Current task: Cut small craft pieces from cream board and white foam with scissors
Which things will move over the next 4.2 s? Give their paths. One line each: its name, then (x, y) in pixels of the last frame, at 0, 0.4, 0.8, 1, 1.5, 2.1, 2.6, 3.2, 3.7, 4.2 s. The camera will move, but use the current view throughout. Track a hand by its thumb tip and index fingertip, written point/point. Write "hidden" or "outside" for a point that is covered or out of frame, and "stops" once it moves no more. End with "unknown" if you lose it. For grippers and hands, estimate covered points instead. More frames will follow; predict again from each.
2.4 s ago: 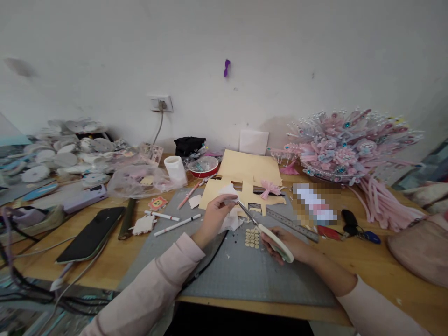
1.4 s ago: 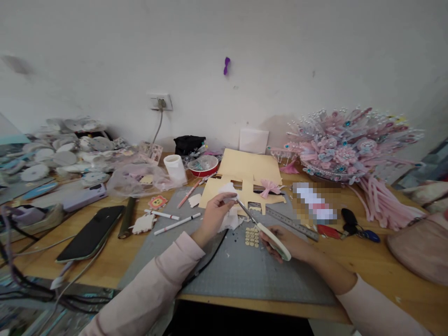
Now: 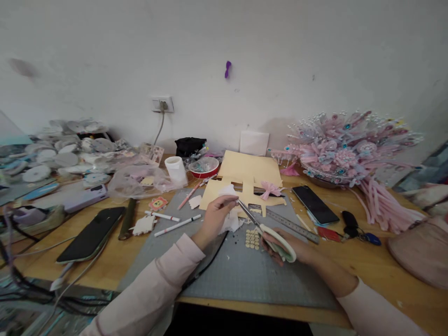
white-handled scissors: (265, 230) (264, 229) (263, 229) (263, 229) (263, 229) (262, 229) (267, 229) (266, 225) (272, 219) (273, 218)
left hand: (236, 202)/(238, 198) (236, 202)/(238, 196) (236, 202)/(237, 196) (236, 202)/(237, 195) (236, 201)/(237, 195) (236, 201)/(237, 195) (233, 200)/(233, 197) (234, 200)/(224, 197) (235, 203)/(235, 196) (236, 203)/(230, 201)
right hand: (260, 233)/(265, 249) (259, 234)/(264, 248) (259, 235)/(264, 248) (258, 235)/(264, 248) (257, 237)/(264, 247) (256, 239)/(264, 247) (258, 234)/(268, 245) (267, 225)/(265, 243) (264, 230)/(260, 225) (274, 221)/(269, 227)

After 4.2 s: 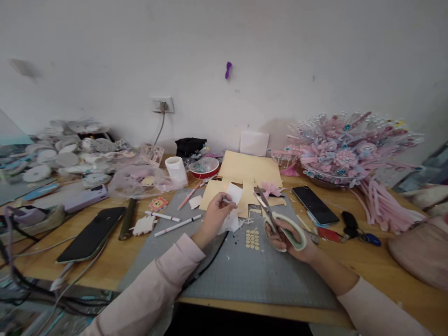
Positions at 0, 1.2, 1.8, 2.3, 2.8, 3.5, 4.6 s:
white-handled scissors: (273, 218) (266, 230) stops
right hand: (274, 221)/(269, 228) (261, 240)/(269, 243) (260, 243)/(272, 245) (259, 243)/(272, 246) (259, 243)/(273, 246) (259, 241)/(271, 243) (259, 241)/(270, 242)

